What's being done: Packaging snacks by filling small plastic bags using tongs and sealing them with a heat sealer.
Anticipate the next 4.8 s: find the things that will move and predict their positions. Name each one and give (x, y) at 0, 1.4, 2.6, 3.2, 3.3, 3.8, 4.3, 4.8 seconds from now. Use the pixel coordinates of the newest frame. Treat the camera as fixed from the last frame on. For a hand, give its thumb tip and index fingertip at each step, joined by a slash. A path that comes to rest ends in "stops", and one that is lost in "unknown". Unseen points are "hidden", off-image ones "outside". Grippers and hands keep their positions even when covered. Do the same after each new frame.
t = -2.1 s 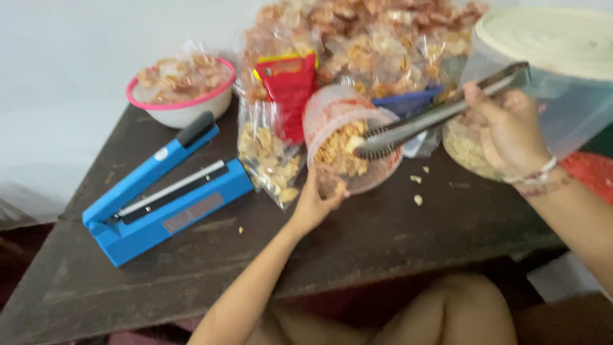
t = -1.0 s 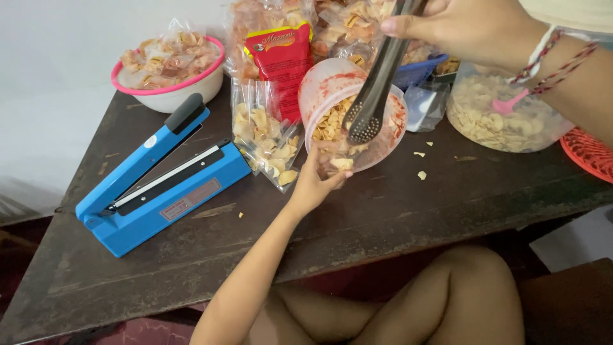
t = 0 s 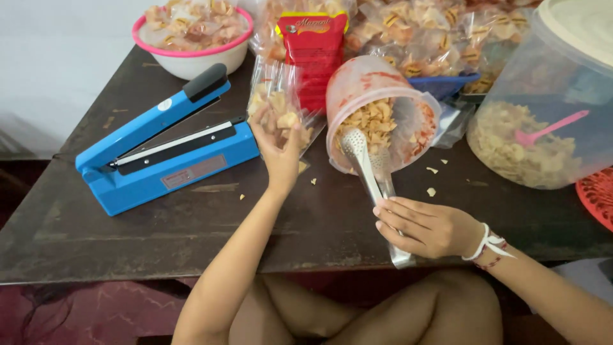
metal tongs: (377, 194) (375, 172) stops
small clear plastic bag of chips: (283, 120) (255, 115) (210, 112) (204, 122) (205, 122) (205, 122) (206, 122) (218, 126)
left hand: (299, 125)/(265, 105) (267, 116)/(233, 95) (223, 112)/(190, 94) (215, 121)/(183, 104) (215, 121)/(182, 104) (215, 121)/(182, 103) (218, 122)/(184, 104) (231, 125)/(213, 113)
right hand: (385, 227)/(375, 225) (312, 192)/(305, 175) (263, 196)/(248, 191) (251, 203)/(233, 202) (250, 203)/(232, 204) (248, 202)/(232, 199) (260, 202)/(231, 197) (315, 201)/(290, 184)

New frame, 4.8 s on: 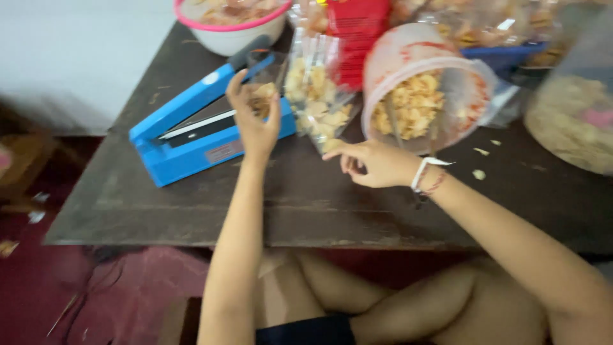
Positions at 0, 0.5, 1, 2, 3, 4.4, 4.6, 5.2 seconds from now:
small clear plastic bag of chips: (262, 96) (309, 111) (314, 109) (320, 114) (345, 119) (369, 138) (345, 124) (337, 122)
left hand: (275, 95)/(258, 82) (322, 113)/(303, 88) (327, 113)/(313, 99) (333, 119)/(315, 92) (360, 130)/(355, 98) (370, 128)/(375, 109) (341, 113)/(346, 100) (346, 122)/(337, 101)
right hand: (355, 175)/(330, 156) (492, 168)/(479, 162) (506, 157)/(502, 142) (478, 203)/(466, 183) (378, 107)/(388, 102) (376, 128)/(380, 113) (425, 133)/(420, 118) (435, 160)/(411, 161)

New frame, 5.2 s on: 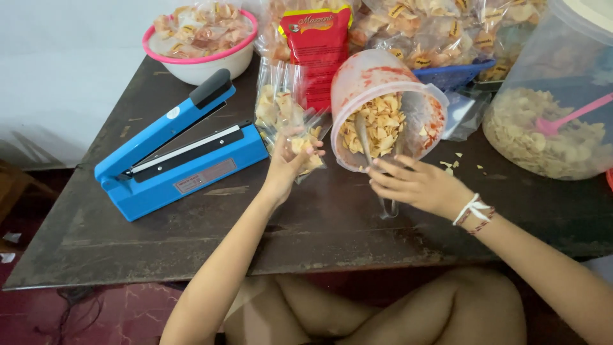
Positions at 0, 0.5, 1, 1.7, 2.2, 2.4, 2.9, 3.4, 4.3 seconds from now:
metal tongs: (381, 165) (434, 144) (416, 162) (450, 131) (499, 106) (518, 93) (457, 82) (478, 72) (375, 162)
small clear plastic bag of chips: (303, 149) (304, 146) (309, 152) (319, 163) (328, 171) (328, 172) (333, 175) (328, 165) (290, 141)
left hand: (311, 148)/(301, 128) (318, 152)/(304, 127) (316, 153)/(312, 127) (331, 174)/(334, 152) (336, 184)/(339, 163) (337, 185)/(341, 165) (340, 190)/(343, 167) (332, 180)/(336, 153) (294, 135)/(295, 122)
right hand: (399, 180)/(377, 182) (430, 155)/(438, 132) (415, 172)/(420, 157) (454, 134)/(455, 138) (517, 101)/(536, 95) (551, 77)/(569, 75) (482, 54)/(495, 20) (490, 51)/(514, 38) (347, 192)/(337, 182)

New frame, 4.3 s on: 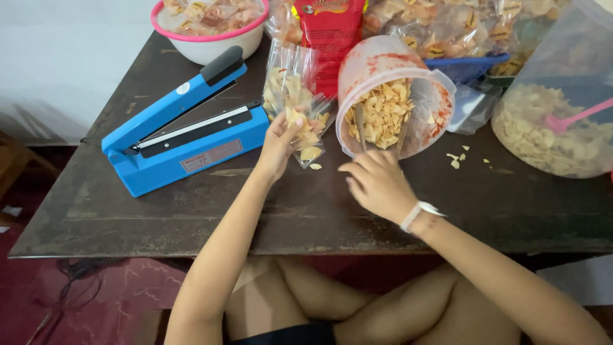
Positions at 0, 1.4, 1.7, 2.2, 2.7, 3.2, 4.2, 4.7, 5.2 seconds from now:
small clear plastic bag of chips: (298, 125) (306, 134) (311, 133) (314, 138) (312, 146) (301, 164) (303, 172) (312, 172) (308, 171)
left hand: (302, 119)/(303, 106) (302, 122)/(308, 112) (308, 125)/(312, 114) (315, 131)/(314, 114) (317, 137)/(314, 118) (296, 152)/(293, 138) (301, 156)/(300, 151) (294, 153)/(300, 141) (300, 160)/(301, 141)
right hand: (352, 179)/(342, 168) (411, 182)/(414, 173) (432, 158)/(436, 155) (403, 186)/(412, 163) (356, 160)/(344, 150) (306, 141)/(305, 134) (307, 159)/(306, 152) (319, 146)/(316, 139) (323, 142)/(310, 138)

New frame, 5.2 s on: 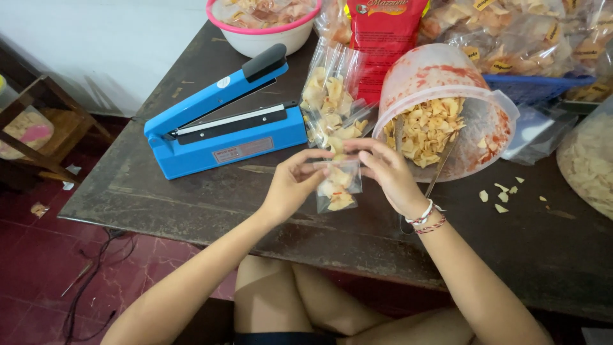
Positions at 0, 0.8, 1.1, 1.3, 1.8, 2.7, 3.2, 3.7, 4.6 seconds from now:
small clear plastic bag of chips: (338, 186) (336, 191) (335, 192) (335, 191) (335, 183) (261, 139) stops
left hand: (331, 173)/(336, 153) (332, 175)/(335, 172) (328, 169)/(332, 169) (330, 171)/(333, 161) (330, 174)/(331, 163) (247, 126)/(218, 129) (246, 124)/(217, 127) (242, 126)/(218, 128) (242, 127)/(217, 128)
right hand: (359, 157)/(345, 150) (342, 172)/(343, 171) (348, 169)/(346, 169) (348, 167)/(347, 165) (353, 159)/(352, 155) (305, 160)/(302, 141) (263, 81)/(257, 67) (271, 96)/(265, 82) (271, 97)/(265, 86)

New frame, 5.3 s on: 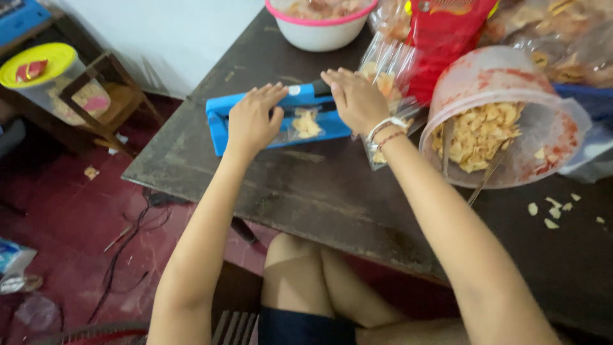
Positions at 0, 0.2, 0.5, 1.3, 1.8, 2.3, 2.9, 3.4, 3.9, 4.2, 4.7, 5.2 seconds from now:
small clear plastic bag of chips: (306, 124) (306, 124) (306, 124) (306, 124) (306, 124) (306, 124) (308, 128) (308, 130) (307, 128) (306, 124) (296, 83) (338, 96)
left hand: (276, 108)/(288, 89) (271, 107)/(288, 89) (278, 118)/(298, 95) (277, 119)/(301, 117) (259, 115)/(280, 88) (259, 113)/(281, 89) (281, 124)/(302, 116) (299, 128)/(305, 121) (297, 126)/(306, 119) (295, 120)/(303, 114) (285, 98)/(290, 88) (332, 115)/(336, 115)
right hand: (332, 82)/(321, 76) (336, 74)/(323, 74) (340, 72)/(326, 73) (337, 75)/(326, 71) (336, 77)/(325, 72) (335, 77)/(325, 72) (334, 79)/(325, 72) (331, 79)/(324, 72) (321, 61)/(315, 39) (349, 73)/(343, 48) (349, 121)/(345, 106) (357, 115)/(365, 103)

